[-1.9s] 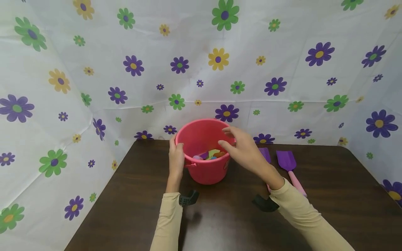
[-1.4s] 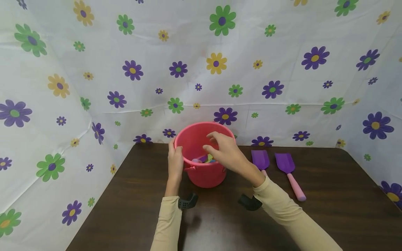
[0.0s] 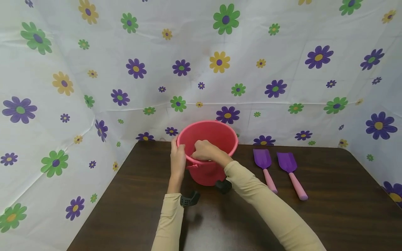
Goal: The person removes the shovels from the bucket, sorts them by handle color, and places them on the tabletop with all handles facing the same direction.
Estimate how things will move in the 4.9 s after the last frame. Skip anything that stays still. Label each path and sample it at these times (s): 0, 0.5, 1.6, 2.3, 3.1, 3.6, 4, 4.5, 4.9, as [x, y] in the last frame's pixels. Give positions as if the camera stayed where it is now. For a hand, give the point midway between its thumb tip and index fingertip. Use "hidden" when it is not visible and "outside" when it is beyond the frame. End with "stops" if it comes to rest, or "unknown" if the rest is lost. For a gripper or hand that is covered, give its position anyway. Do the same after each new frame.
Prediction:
purple shovel with pink handle: hidden [203, 158] [238, 127] [289, 122] [319, 131] [328, 145] [328, 152] [328, 160] [326, 165]
right hand: [196, 159] [203, 154] [241, 128] [296, 122] [329, 133] [337, 146] [337, 154] [336, 162] [333, 167]

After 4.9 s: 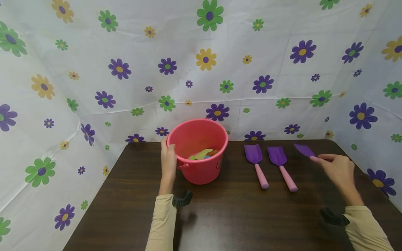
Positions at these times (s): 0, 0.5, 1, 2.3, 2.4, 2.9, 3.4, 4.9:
purple shovel with pink handle: [312, 158] [309, 162] [308, 165] [306, 168] stops
right hand: [319, 159] [316, 163] [314, 168] [314, 175] [314, 174] [309, 159] [297, 147] [243, 121]

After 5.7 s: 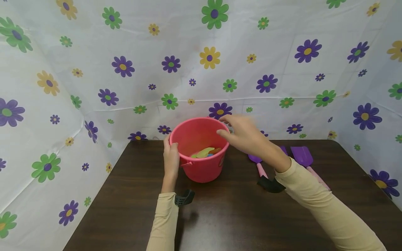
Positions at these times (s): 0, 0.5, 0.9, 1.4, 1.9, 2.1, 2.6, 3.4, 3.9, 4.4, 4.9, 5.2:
light green trowel with brown handle: [210, 150] [210, 150] [210, 150] [210, 150] [210, 150] [210, 150] [210, 150] [202, 152] [201, 152] [201, 150] [200, 146] [199, 145]
right hand: [219, 127] [211, 133] [204, 140] [199, 146] [201, 152] [201, 152] [202, 153] [204, 157] [205, 155] [205, 150] [205, 145] [203, 144]

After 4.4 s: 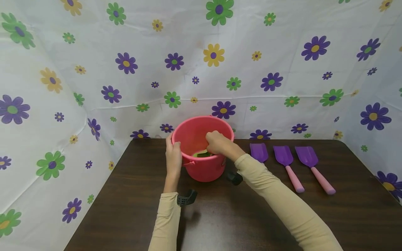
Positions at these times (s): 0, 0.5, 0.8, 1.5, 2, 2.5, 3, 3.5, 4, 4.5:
light green trowel with brown handle: [205, 151] [203, 147] [202, 146] [201, 149] [203, 145] [208, 136] [217, 130] [233, 124] [254, 128] [272, 131]
right hand: [208, 150] [208, 144] [206, 143] [205, 145] [208, 143] [210, 136] [215, 133] [227, 128] [246, 131] [270, 135]

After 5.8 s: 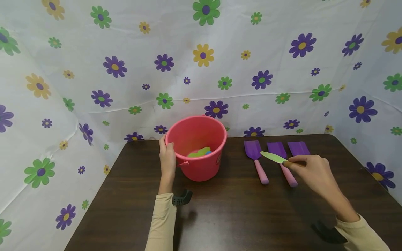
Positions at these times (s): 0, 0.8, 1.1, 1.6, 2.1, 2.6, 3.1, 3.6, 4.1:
light green trowel with brown handle: [285, 162] [285, 169] [285, 171] [284, 172] [283, 176] [280, 181] stops
right hand: [288, 163] [288, 170] [288, 173] [288, 174] [285, 178] [282, 187] [281, 190] [281, 192] [281, 188]

